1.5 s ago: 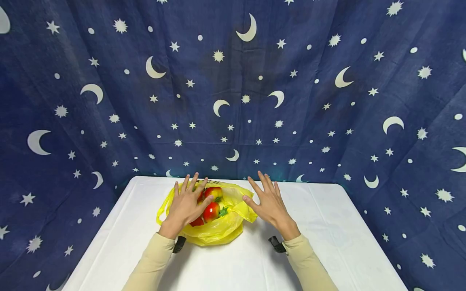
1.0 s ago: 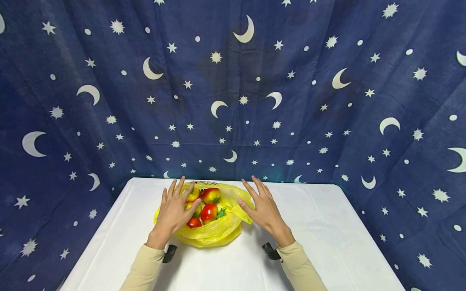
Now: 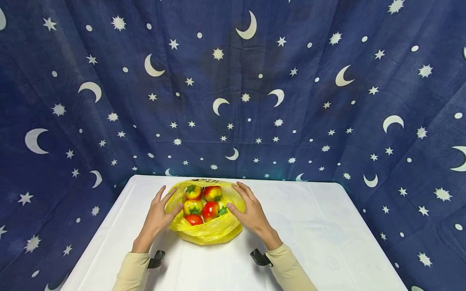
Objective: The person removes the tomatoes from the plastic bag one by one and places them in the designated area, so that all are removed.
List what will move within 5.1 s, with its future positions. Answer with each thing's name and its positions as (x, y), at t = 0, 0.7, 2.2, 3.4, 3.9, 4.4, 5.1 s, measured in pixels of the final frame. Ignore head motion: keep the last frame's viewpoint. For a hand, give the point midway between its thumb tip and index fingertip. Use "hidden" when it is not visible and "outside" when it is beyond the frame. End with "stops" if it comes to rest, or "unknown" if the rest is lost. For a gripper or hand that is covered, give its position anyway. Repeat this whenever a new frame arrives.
yellow-red tomato with green stem: (224, 213) hidden (225, 217) (224, 209) (224, 204) (237, 195) (261, 190)
left hand: (179, 198) (178, 206) stops
right hand: (231, 196) (224, 199) (224, 218) (223, 209) (223, 204) (236, 194) (260, 188)

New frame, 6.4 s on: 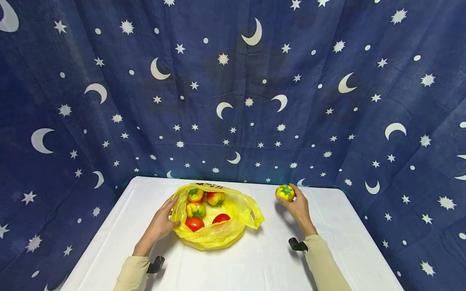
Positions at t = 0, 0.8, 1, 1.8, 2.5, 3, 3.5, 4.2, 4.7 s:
right hand: (287, 191) (291, 192) (294, 192) (298, 190) (291, 180) (282, 182) (264, 190) (243, 202) (231, 206)

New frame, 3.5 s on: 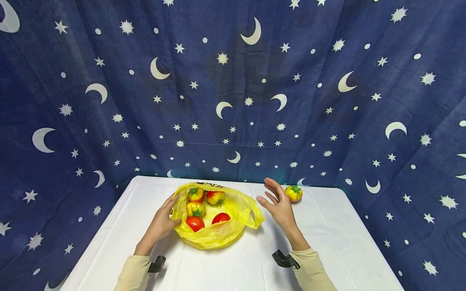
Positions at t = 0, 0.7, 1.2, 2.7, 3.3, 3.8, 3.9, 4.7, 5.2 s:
red tomato with yellow top: (221, 219) (221, 219) (221, 219) (220, 224) (220, 221) (220, 216) (220, 216) (221, 210) (226, 206)
right hand: (263, 189) (242, 201) (230, 206) (220, 223) (220, 220) (219, 216) (219, 215) (221, 209) (226, 204)

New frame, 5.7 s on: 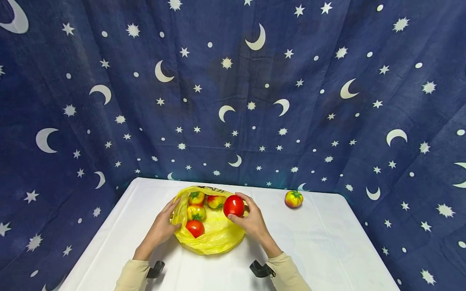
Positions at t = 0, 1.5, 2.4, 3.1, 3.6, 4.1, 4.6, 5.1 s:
red tomato with yellow top: (234, 207) (275, 199) (291, 204) (295, 204) (299, 204) (305, 203) (311, 204) (314, 205)
right hand: (233, 206) (275, 198) (295, 196) (300, 198) (305, 200) (310, 200) (315, 202) (316, 205)

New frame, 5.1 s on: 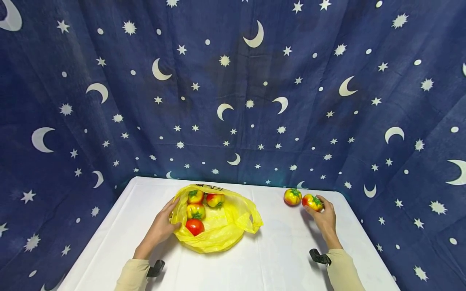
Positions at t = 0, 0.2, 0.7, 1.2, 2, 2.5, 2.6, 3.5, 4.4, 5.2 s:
right hand: (315, 203) (315, 204) (317, 204) (315, 204) (319, 200) (319, 188) (317, 187) (284, 187) (242, 201) (212, 213)

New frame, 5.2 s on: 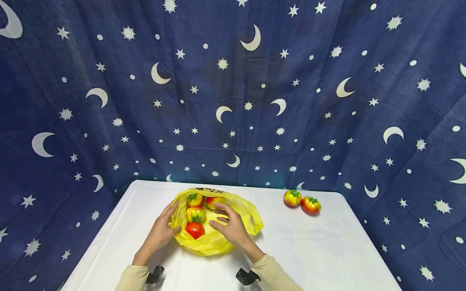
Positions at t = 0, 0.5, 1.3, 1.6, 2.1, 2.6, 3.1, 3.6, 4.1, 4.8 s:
right hand: (212, 215) (205, 219) (199, 225) (198, 229) (196, 230) (195, 230) (195, 230) (195, 232) (198, 229) (199, 228)

